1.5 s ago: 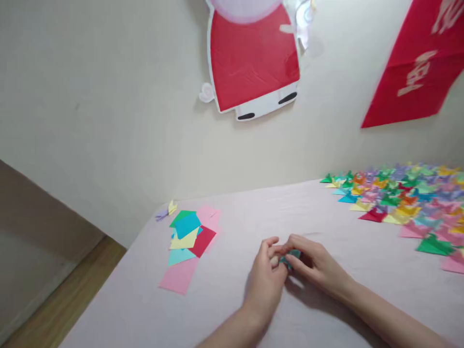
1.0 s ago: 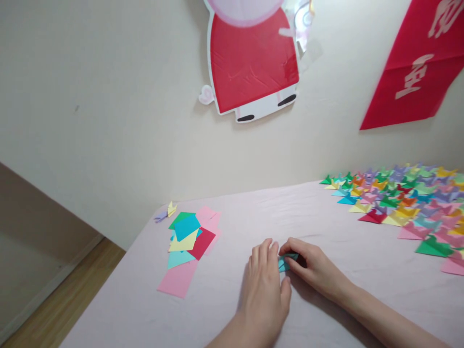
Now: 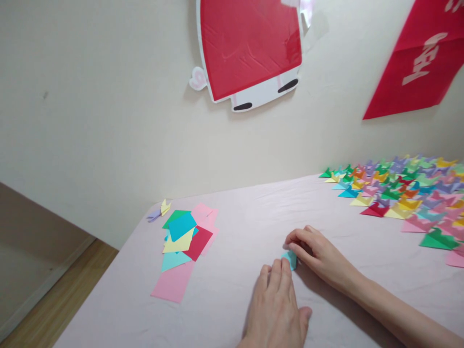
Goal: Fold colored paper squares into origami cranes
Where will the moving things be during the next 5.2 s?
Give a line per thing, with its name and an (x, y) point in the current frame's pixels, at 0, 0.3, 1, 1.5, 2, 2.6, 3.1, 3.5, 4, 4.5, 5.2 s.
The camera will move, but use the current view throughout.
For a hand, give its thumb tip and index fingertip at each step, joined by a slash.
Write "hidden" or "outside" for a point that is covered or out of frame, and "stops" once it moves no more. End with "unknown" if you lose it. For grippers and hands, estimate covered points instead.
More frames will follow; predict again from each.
light blue origami crane: (289, 260) (289, 260) (291, 259) (290, 262) (290, 261) (290, 260) (286, 261) (283, 262) (285, 258) (286, 264) (280, 262)
left hand: (312, 306)/(289, 267) (312, 307)/(290, 266) (312, 308)/(291, 268) (310, 306)/(290, 268) (311, 306)/(288, 264) (315, 308)/(294, 263) (314, 325)/(288, 270) (290, 331)/(275, 282) (304, 298)/(295, 270) (287, 270)/(286, 262) (281, 263)/(285, 260)
right hand: (289, 242)/(289, 250) (290, 241)/(295, 255) (293, 239)/(299, 254) (287, 246)/(293, 255) (293, 243)/(291, 242) (294, 243)/(283, 228) (294, 243)/(281, 228) (293, 243)/(281, 228) (297, 242)/(281, 227) (309, 258)/(294, 259) (293, 257)/(290, 264)

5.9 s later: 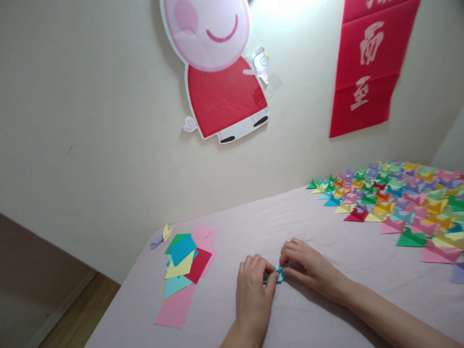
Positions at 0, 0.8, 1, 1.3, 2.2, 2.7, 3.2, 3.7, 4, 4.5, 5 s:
light blue origami crane: (277, 276) (273, 258) (272, 259) (274, 262) (277, 265) (274, 266) (272, 261) (277, 264) (278, 266) (277, 267) (280, 265)
left hand: (270, 273)/(275, 278) (268, 261)/(270, 268) (273, 264)/(274, 268) (275, 265)/(276, 268) (277, 263)/(277, 272) (274, 262)/(274, 272) (271, 261)/(271, 267) stops
right hand: (282, 266)/(284, 272) (273, 260)/(278, 270) (275, 258)/(278, 266) (275, 258)/(277, 263) (276, 258)/(280, 266) (275, 258)/(279, 266) (275, 260)/(281, 269) (274, 262)/(280, 268) (275, 264)/(280, 272) (276, 264)/(281, 274) (276, 262)/(285, 272)

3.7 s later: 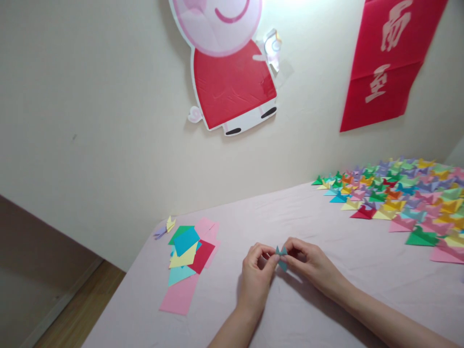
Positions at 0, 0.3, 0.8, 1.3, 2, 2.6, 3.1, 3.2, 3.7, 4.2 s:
light blue origami crane: (281, 257) (282, 260) (281, 261) (284, 258) (281, 259) (281, 258) (279, 259) (279, 259) (275, 249) (279, 255)
left hand: (277, 255)/(278, 258) (277, 253)/(277, 259) (276, 253)/(275, 257) (278, 254)/(277, 259) (274, 255)/(274, 263) (277, 256)/(276, 262) (281, 261)/(278, 269) (283, 262)/(278, 270) (273, 250)/(275, 258) (283, 263)/(283, 260)
right hand: (279, 255)/(284, 261) (279, 258)/(284, 265) (280, 257)/(285, 267) (280, 256)/(289, 265) (281, 252)/(290, 262) (281, 248)/(287, 257) (282, 250)/(286, 259) (283, 251)/(287, 261) (286, 240)/(289, 246) (279, 250)/(282, 254)

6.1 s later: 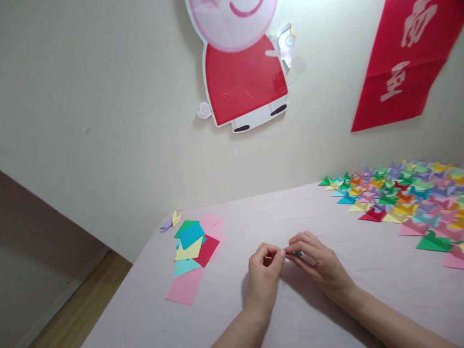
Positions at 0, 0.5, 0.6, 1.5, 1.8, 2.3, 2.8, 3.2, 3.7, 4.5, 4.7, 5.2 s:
right hand: (289, 251)/(286, 256) (289, 252)/(287, 257) (289, 251)/(286, 258) (289, 253)/(288, 260) (288, 249)/(291, 256) (288, 252)/(288, 256) (290, 250)/(290, 256) (289, 250)/(290, 256) (289, 251)/(289, 256) (288, 246)/(290, 254) (286, 248)/(286, 252) (290, 245)/(293, 240)

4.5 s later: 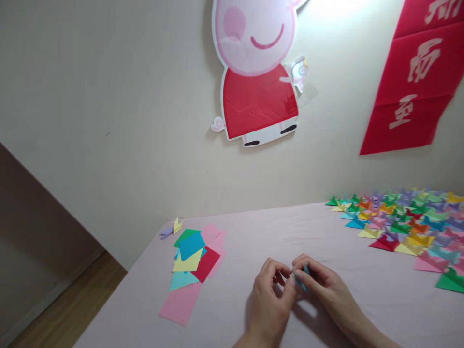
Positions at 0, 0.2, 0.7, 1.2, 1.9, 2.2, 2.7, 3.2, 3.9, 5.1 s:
light blue origami crane: (301, 277) (299, 280) (294, 277) (287, 276) (290, 275) (289, 269) (289, 266) (294, 271) (294, 282) (290, 268)
left hand: (293, 277)/(293, 280) (286, 273)/(289, 280) (293, 275)/(287, 283) (283, 266)/(280, 279) (291, 274)/(284, 284) (291, 273)/(287, 278) (289, 275)/(282, 277) (293, 276)/(277, 265) (298, 286)/(289, 294) (290, 273)/(285, 286)
right hand: (294, 269)/(296, 277) (293, 271)/(292, 275) (296, 268)/(299, 262) (292, 276)/(287, 276) (292, 270)/(292, 259) (291, 270)/(296, 278) (291, 270)/(297, 270) (289, 274)/(290, 276) (293, 271)/(299, 282) (297, 260)/(299, 273)

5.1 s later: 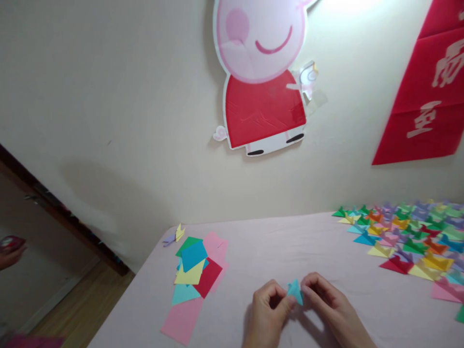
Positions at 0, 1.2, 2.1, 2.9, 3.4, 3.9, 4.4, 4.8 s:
light blue origami crane: (295, 291) (297, 298) (308, 302) (406, 283) (407, 281) (414, 283) (421, 286) (421, 286)
left hand: (295, 296)/(289, 310) (301, 306)/(303, 298) (298, 306)/(304, 303) (301, 309)/(309, 309) (300, 310)/(309, 311) (302, 312)/(310, 311) (293, 318)/(297, 293) (241, 278)/(246, 261)
right hand: (303, 285)/(304, 296) (302, 300)/(304, 305) (318, 298)/(319, 308) (420, 276)/(423, 286) (421, 276)/(424, 285) (381, 280)/(383, 275) (298, 309)/(298, 322) (298, 309)/(302, 324)

